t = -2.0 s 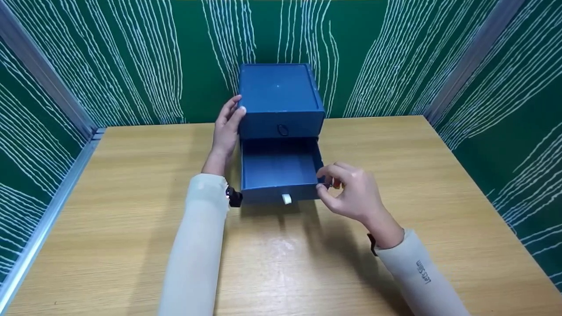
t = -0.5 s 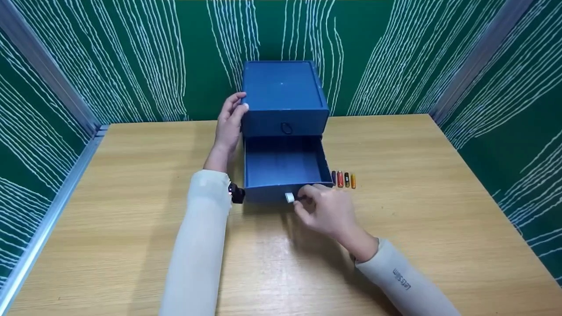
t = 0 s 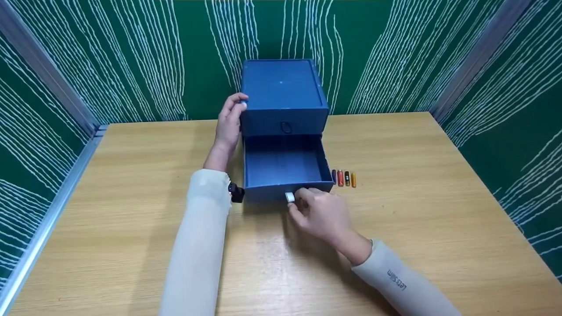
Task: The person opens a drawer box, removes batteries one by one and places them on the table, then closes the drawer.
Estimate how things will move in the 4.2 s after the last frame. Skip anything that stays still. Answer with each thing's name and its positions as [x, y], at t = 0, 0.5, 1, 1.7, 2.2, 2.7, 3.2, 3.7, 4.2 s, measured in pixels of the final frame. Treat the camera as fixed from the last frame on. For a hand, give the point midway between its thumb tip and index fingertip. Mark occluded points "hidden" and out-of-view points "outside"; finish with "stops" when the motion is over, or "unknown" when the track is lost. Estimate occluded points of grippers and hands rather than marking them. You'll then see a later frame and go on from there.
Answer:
blue drawer with white pull tab: [286, 170] [286, 171] [285, 169] [285, 166] [284, 163] [283, 160] [283, 156] [282, 154] [281, 150]
right hand: [306, 201] [303, 199] [303, 196] [303, 189] [302, 184] [300, 176] [300, 171] [298, 165] [297, 158]

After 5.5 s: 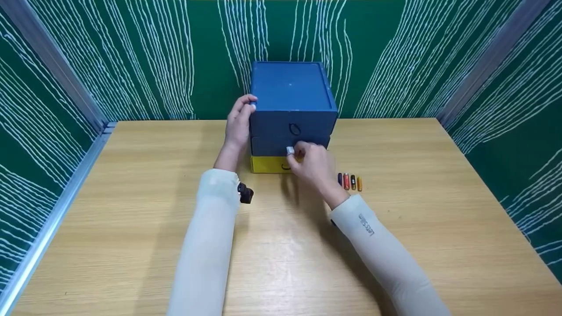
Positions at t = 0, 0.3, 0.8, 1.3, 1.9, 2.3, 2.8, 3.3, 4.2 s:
right hand: [303, 154] [301, 164] [299, 169] [297, 172] [298, 168] [299, 167] [300, 168] [298, 171] [298, 179]

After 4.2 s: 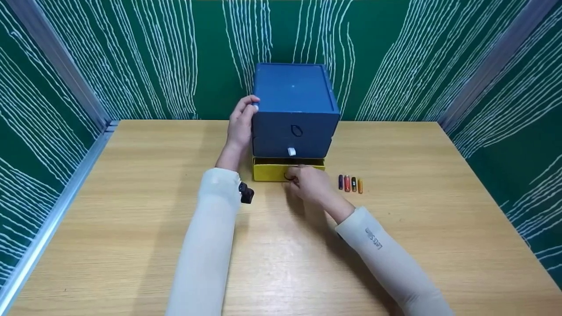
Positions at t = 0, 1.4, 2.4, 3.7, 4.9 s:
yellow drawer with black loop handle: [283, 170] [288, 174] [289, 181] [291, 187] [289, 188]
right hand: [299, 180] [303, 194] [308, 208] [307, 220] [317, 203]

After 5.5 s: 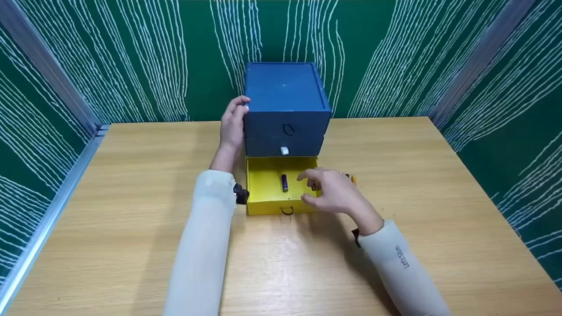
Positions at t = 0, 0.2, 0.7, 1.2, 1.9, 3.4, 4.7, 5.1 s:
purple battery: [284, 183] [284, 183] [284, 183] [284, 183] [287, 181] [286, 179] [308, 170] [313, 168]
right hand: [311, 188] [307, 185] [296, 175] [293, 177] [295, 180] [294, 178] [317, 171] [322, 168]

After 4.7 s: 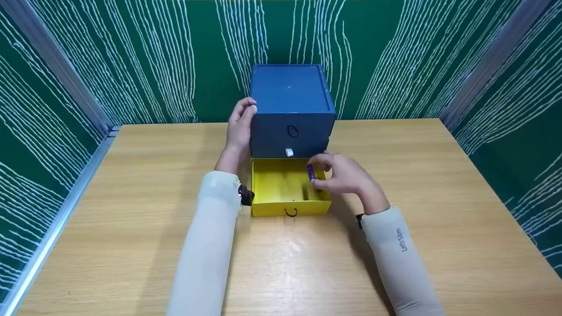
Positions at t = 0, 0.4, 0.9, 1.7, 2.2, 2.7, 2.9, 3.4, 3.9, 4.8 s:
purple battery: [311, 173] [316, 171] [329, 166] [336, 171] [335, 176] stops
right hand: [321, 173] [327, 171] [339, 167] [346, 172] [345, 177] [344, 179] [344, 180] [344, 180] [345, 177] [336, 171]

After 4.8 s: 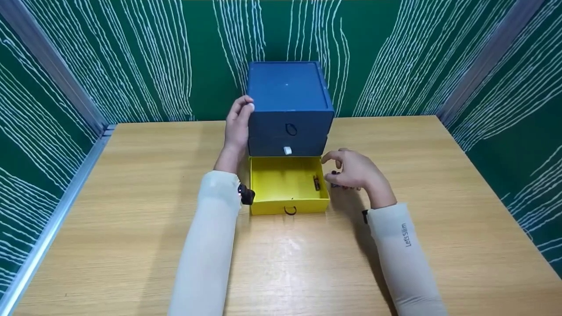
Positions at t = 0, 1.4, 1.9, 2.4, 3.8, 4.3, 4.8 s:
slim black and gold battery: [316, 183] [316, 183] [315, 180] [315, 181] [314, 173] [324, 167] [342, 166]
right hand: [335, 168] [327, 181] [328, 182] [328, 182] [324, 173] [334, 167] [351, 164]

